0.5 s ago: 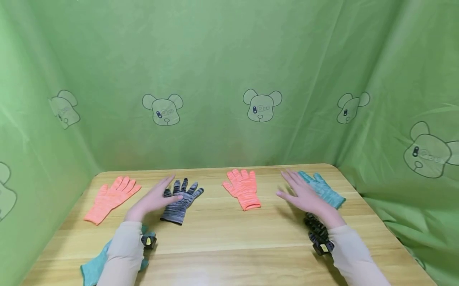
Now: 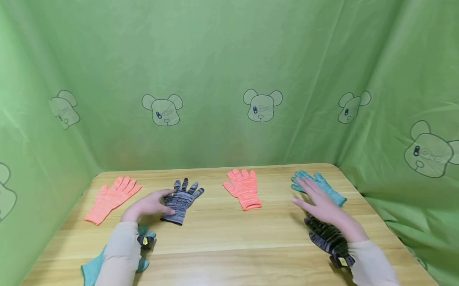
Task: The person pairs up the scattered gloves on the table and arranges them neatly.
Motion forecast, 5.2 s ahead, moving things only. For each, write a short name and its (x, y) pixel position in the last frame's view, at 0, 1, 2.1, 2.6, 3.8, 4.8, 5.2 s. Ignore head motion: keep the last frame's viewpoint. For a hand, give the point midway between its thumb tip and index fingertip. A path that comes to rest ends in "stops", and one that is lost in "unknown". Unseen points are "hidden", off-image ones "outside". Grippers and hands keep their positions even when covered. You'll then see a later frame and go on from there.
gray and black striped knit glove: (328, 238) (328, 238) (331, 238) (327, 235) (321, 230) (314, 220) (309, 217)
right hand: (305, 188) (331, 204) (333, 228) (329, 224) (327, 222) (321, 210) (317, 207)

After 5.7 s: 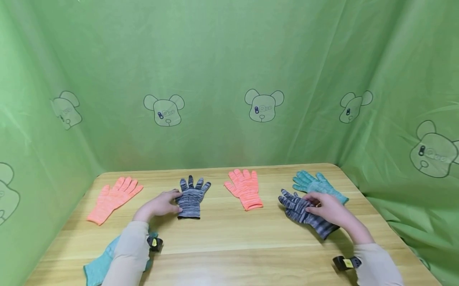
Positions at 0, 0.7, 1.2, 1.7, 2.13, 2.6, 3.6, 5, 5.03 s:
gray and black striped knit glove: (306, 213) (302, 209) (290, 205) (279, 202) (269, 199) (261, 198) (245, 192) (222, 183) (222, 183)
left hand: (194, 200) (195, 200) (195, 200) (195, 199) (194, 196) (194, 191) (196, 184) (208, 181) (208, 181)
right hand: (314, 203) (310, 199) (299, 195) (289, 193) (280, 190) (273, 190) (258, 183) (236, 176) (236, 176)

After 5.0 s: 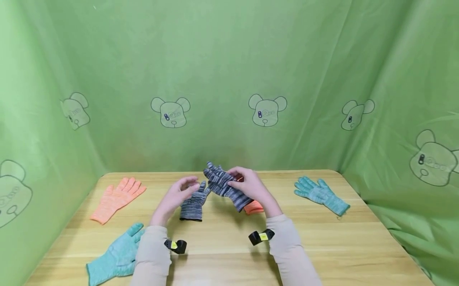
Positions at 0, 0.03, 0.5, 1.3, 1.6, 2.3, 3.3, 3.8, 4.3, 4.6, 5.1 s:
gray and black striped knit glove: (224, 184) (224, 184) (220, 183) (215, 184) (214, 184) (213, 184) (211, 188) (210, 190) (209, 193) (208, 192) (204, 192)
left hand: (210, 182) (211, 182) (217, 186) (220, 190) (218, 189) (213, 188) (212, 187) (211, 187) (210, 186) stops
right hand: (238, 178) (238, 177) (233, 176) (229, 177) (229, 178) (229, 179) (227, 180) (226, 184) stops

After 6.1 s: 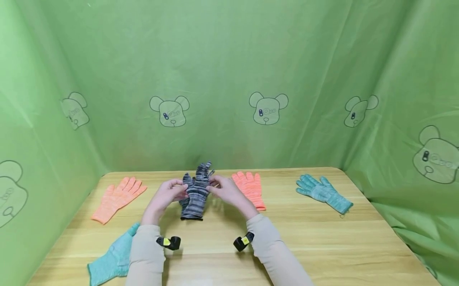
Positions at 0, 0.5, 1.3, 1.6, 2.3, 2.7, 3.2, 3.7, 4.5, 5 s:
left hand: (199, 186) (198, 188) (195, 191) stops

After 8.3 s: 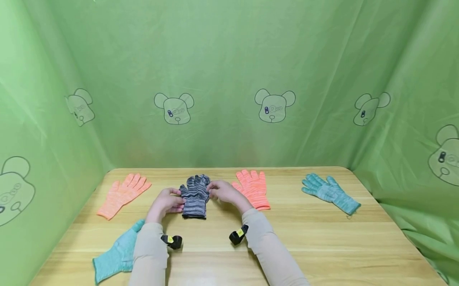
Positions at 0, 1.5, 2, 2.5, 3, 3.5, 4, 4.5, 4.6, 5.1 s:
left hand: (196, 196) (195, 195) (194, 197) (193, 196) (195, 190) (194, 192) (193, 191) (192, 189) (192, 187) (196, 181)

